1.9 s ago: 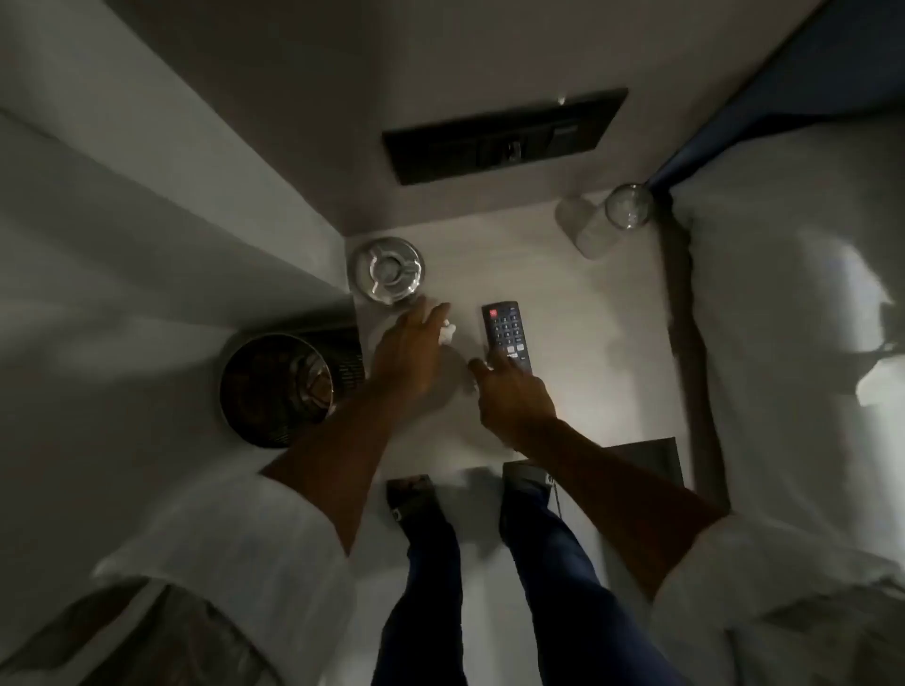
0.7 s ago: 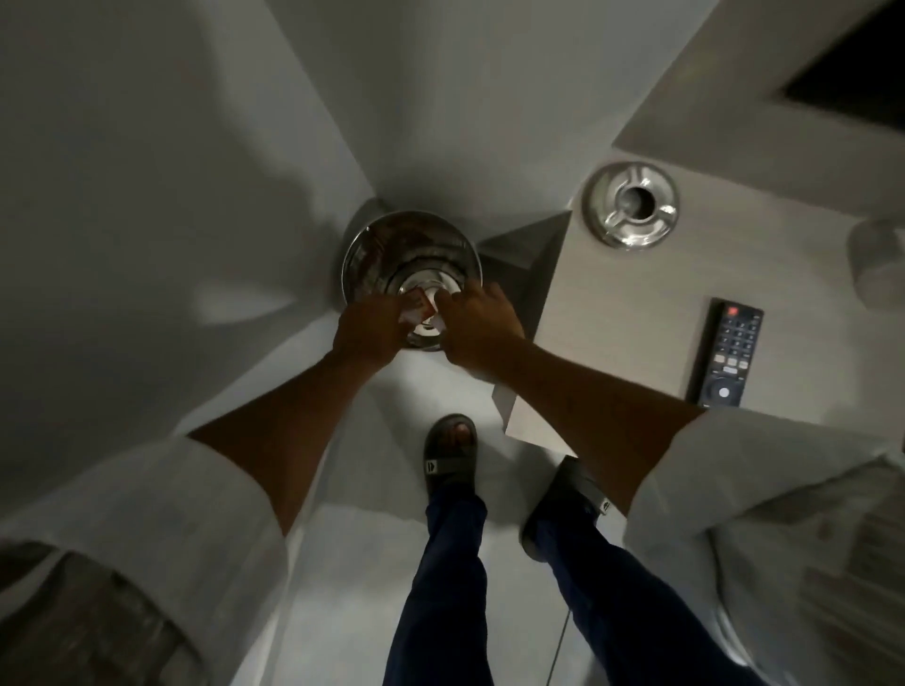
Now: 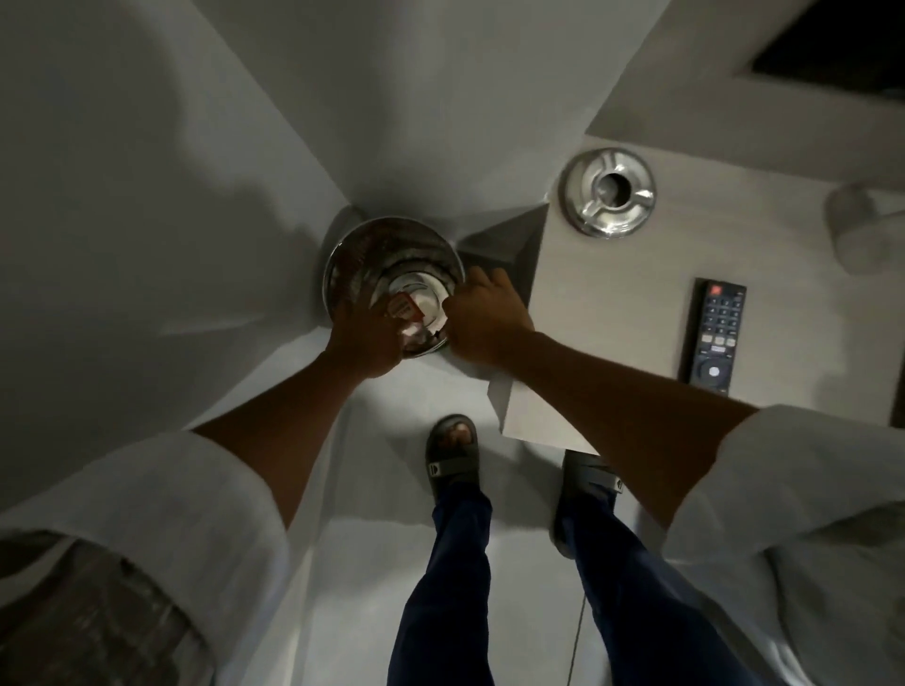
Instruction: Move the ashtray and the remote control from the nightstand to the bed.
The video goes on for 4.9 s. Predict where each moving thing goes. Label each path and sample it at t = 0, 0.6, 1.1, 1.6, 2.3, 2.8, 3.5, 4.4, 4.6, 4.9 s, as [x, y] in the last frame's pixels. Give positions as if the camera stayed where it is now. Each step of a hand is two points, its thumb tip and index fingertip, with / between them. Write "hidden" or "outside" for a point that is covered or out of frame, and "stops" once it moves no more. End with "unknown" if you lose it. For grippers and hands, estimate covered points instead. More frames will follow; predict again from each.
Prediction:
round steel ashtray: [609, 191] [609, 191] [602, 193] [637, 290] outside outside outside stops
black remote control: [715, 348] [715, 348] [725, 365] outside outside outside outside stops
clear drinking glass: [874, 243] [874, 243] [874, 243] [874, 243] [874, 243] [874, 243] [874, 243] outside outside outside
left hand: [420, 319]/[417, 289] [612, 294]/[628, 235] [618, 240]/[639, 192] [655, 333]/[671, 300] outside outside outside outside outside outside
right hand: [443, 333]/[448, 313] [689, 389]/[715, 348] [695, 423]/[744, 374] [877, 560]/outside outside outside outside outside outside outside

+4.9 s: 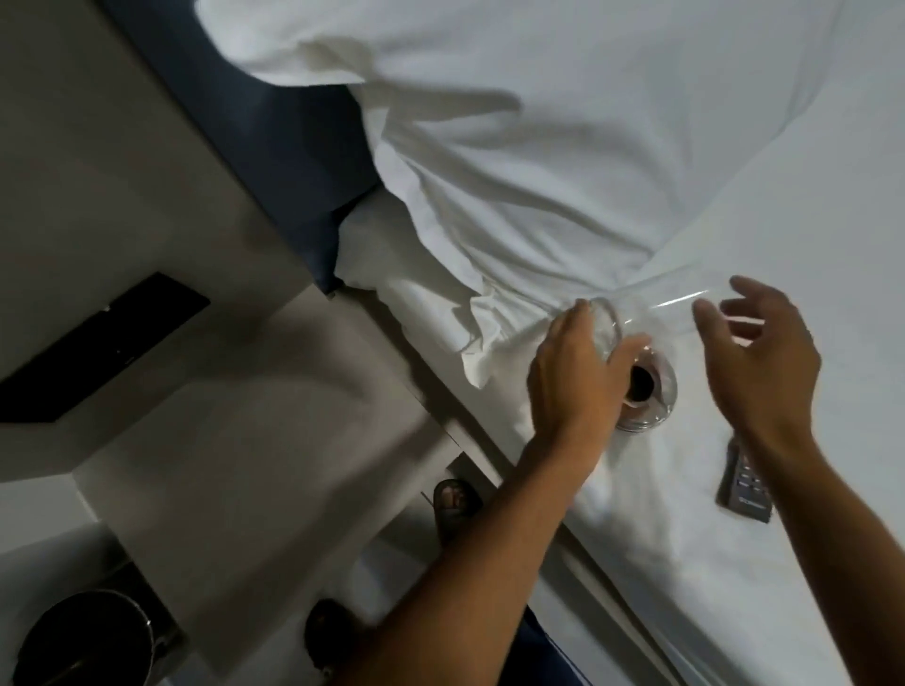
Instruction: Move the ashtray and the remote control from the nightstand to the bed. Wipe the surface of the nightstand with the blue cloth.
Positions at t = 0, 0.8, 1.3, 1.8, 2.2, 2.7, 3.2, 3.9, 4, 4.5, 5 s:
folded blue cloth: hidden hidden hidden outside outside outside [346, 489] [313, 432] [293, 451] [354, 490] [270, 460]
left hand: [649, 330]/[595, 304] [448, 449]/[419, 408] outside outside outside outside [276, 548]/[260, 517] [258, 554]/[223, 526] stops
right hand: [703, 300]/[729, 276] [494, 446]/[489, 387] outside outside outside [307, 650]/[312, 610] [340, 496]/[334, 452] [295, 435]/[306, 394] [277, 458]/[285, 415] [350, 501]/[340, 461] [269, 454]/[270, 409]

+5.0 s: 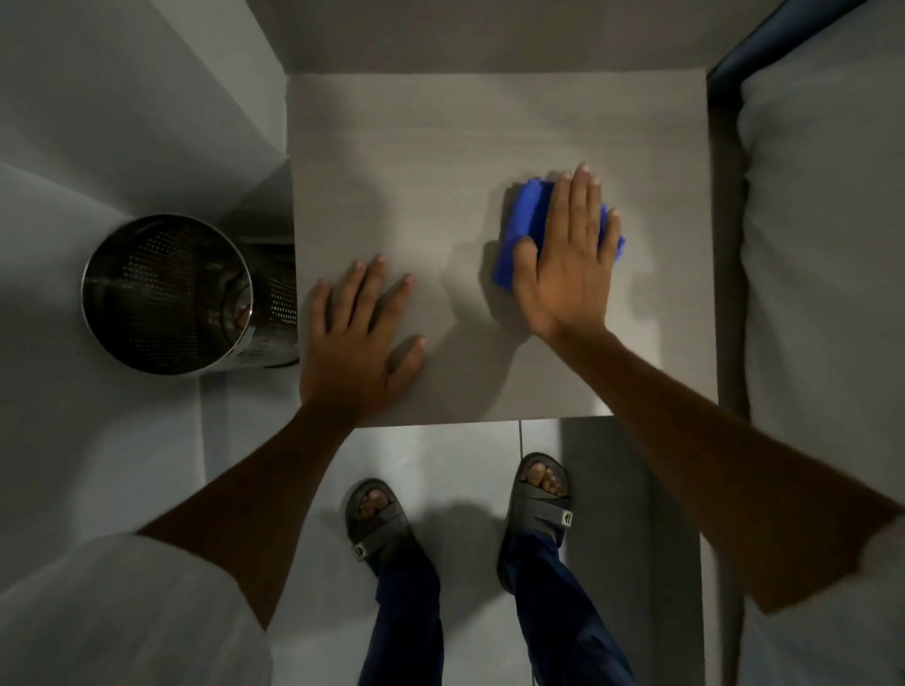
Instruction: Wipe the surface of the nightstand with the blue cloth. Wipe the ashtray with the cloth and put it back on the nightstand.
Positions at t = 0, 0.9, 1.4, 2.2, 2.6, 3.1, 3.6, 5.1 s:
round steel ashtray: outside outside outside outside outside outside outside [859, 349]
folded blue cloth: [552, 238] [472, 126] [420, 106] [474, 373] [589, 389] [562, 404] outside outside
left hand: [416, 336]/[401, 273] [419, 341]/[404, 277] [420, 339]/[403, 277] [381, 435]/[360, 373] [415, 428]/[388, 365] [539, 415]/[505, 363] [805, 617]/[739, 494] outside
right hand: [532, 233]/[569, 181] [427, 189]/[456, 129] [403, 163]/[408, 103] [467, 430]/[457, 359] [565, 439]/[563, 367] [549, 417]/[587, 408] [847, 662]/[792, 562] outside

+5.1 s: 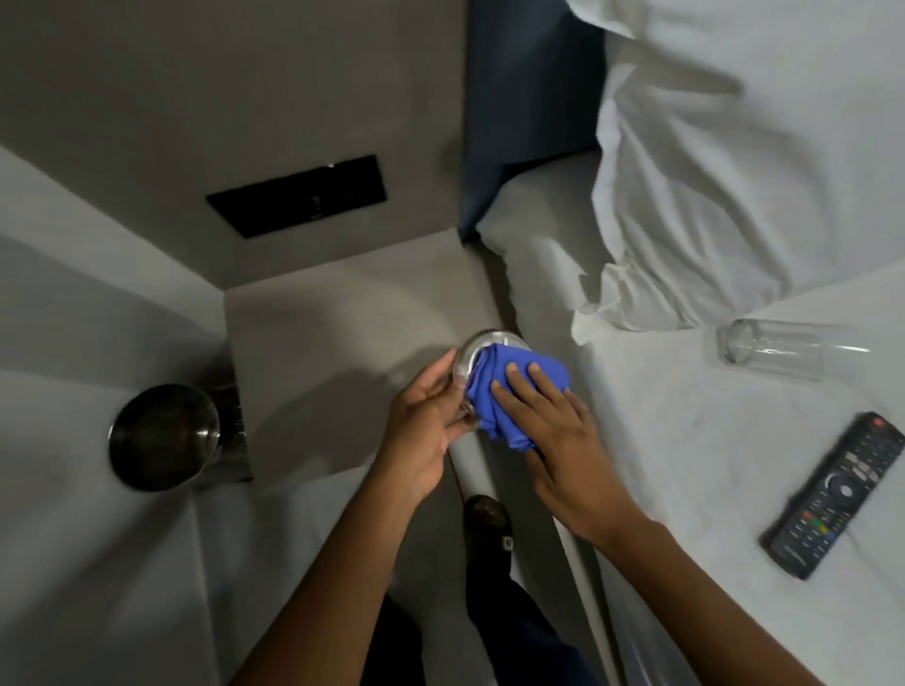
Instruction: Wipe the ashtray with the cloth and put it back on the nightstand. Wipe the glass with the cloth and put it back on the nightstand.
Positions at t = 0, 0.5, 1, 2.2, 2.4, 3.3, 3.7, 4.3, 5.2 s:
round steel ashtray: [488, 361] [418, 413] [347, 466] [267, 327] [261, 319] stops
clear drinking glass: [792, 349] [792, 349] hidden hidden hidden [835, 341] [815, 360] [459, 387] [267, 464]
folded blue cloth: [515, 392] [353, 428] [331, 426] [348, 393] [378, 397] [854, 496] [872, 480] [507, 383] [333, 371]
left hand: [466, 383]/[465, 352] [343, 455]/[338, 416] [302, 446]/[306, 425] [300, 373]/[278, 338] [304, 365]/[273, 328] [805, 380]/[831, 349] [798, 398]/[796, 320] [475, 405]/[452, 359] [268, 471]/[263, 417]
right hand: [532, 437]/[500, 381] [369, 475]/[327, 421] [345, 466]/[307, 414] [374, 416]/[353, 375] [402, 426]/[384, 383] [863, 477]/[897, 487] [873, 475]/[887, 480] [506, 390]/[501, 348] [347, 372]/[332, 354]

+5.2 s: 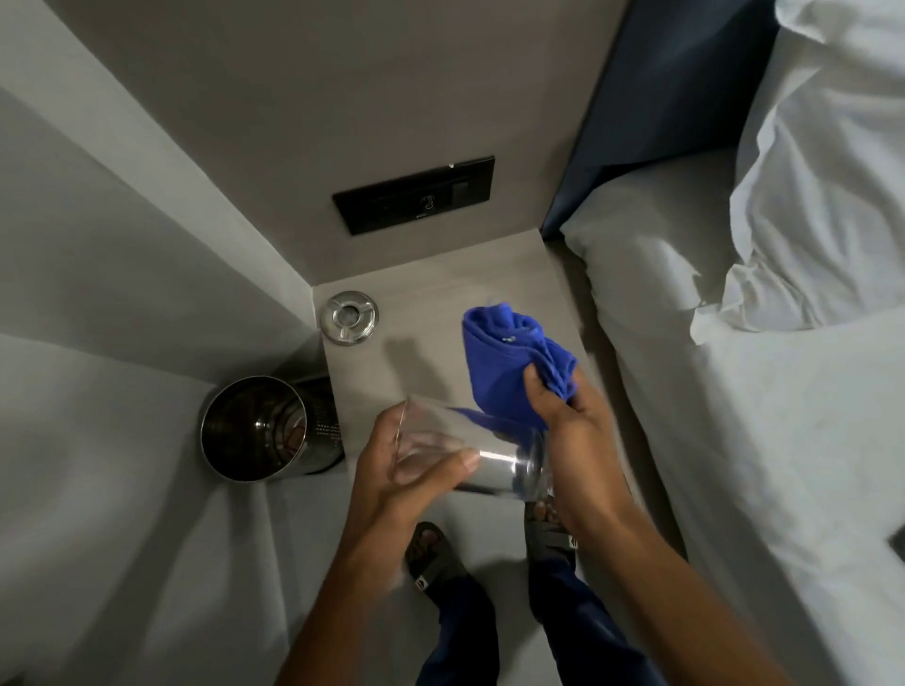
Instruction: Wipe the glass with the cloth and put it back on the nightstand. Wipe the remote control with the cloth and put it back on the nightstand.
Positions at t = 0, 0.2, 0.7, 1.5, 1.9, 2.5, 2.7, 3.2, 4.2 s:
black remote control: [898, 542] [898, 542] [898, 542] [898, 542] [898, 542] [898, 542] [898, 542] [898, 542] [672, 411]
clear drinking glass: [471, 451] [453, 474] [447, 505] [520, 358] [504, 287] [520, 247] stops
folded blue cloth: [515, 365] [507, 355] [436, 357] [559, 360] [600, 357] [640, 386] [659, 391] outside [856, 336]
left hand: [472, 458]/[440, 408] [443, 481]/[428, 454] [454, 524]/[446, 492] [548, 362]/[515, 351] [530, 305]/[492, 286] [543, 268]/[485, 236] [603, 293]/[573, 281] [890, 447]/[867, 415] [731, 407]/[726, 394]
right hand: [529, 365]/[514, 348] [531, 342]/[523, 326] [458, 376]/[429, 344] [570, 385]/[560, 348] [612, 357]/[606, 336] [653, 381]/[644, 367] [682, 384]/[682, 369] outside [863, 386]/[886, 321]

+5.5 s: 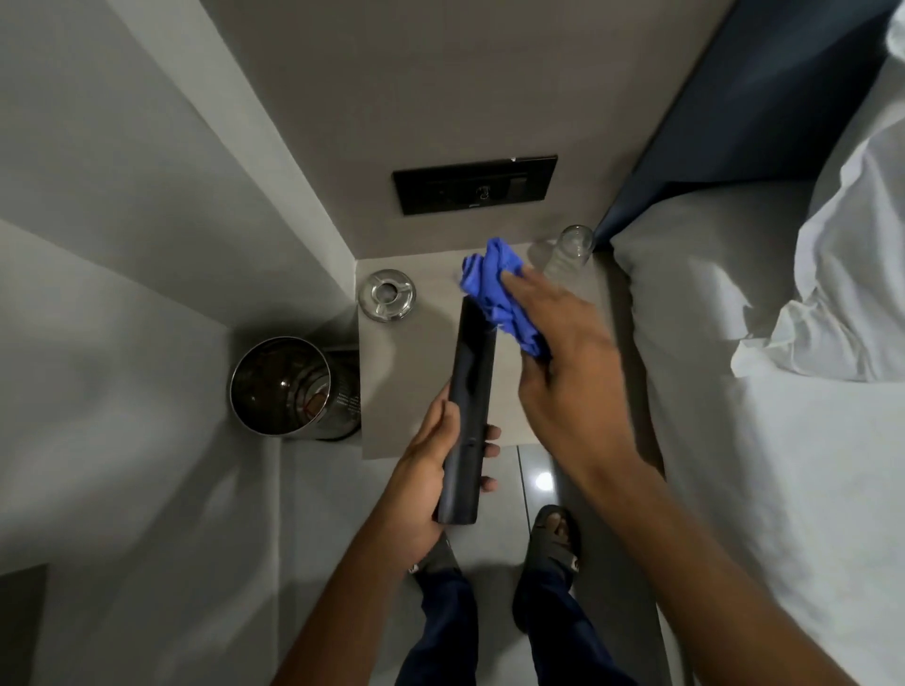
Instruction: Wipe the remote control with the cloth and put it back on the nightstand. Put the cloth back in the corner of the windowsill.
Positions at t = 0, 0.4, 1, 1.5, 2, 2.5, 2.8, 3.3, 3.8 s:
black remote control: [467, 410] [419, 385] [485, 366] [493, 362] [487, 373] stops
folded blue cloth: [502, 294] [462, 442] [604, 440] [638, 445] [618, 503] outside outside outside outside
left hand: [454, 405]/[472, 380] [419, 403]/[427, 375] [500, 385]/[478, 381] [513, 380]/[478, 362] [554, 432]/[566, 445] outside outside outside outside
right hand: [530, 346]/[513, 280] [486, 490]/[460, 431] [615, 437]/[605, 408] [642, 442]/[635, 410] [626, 487]/[635, 452] outside outside outside outside

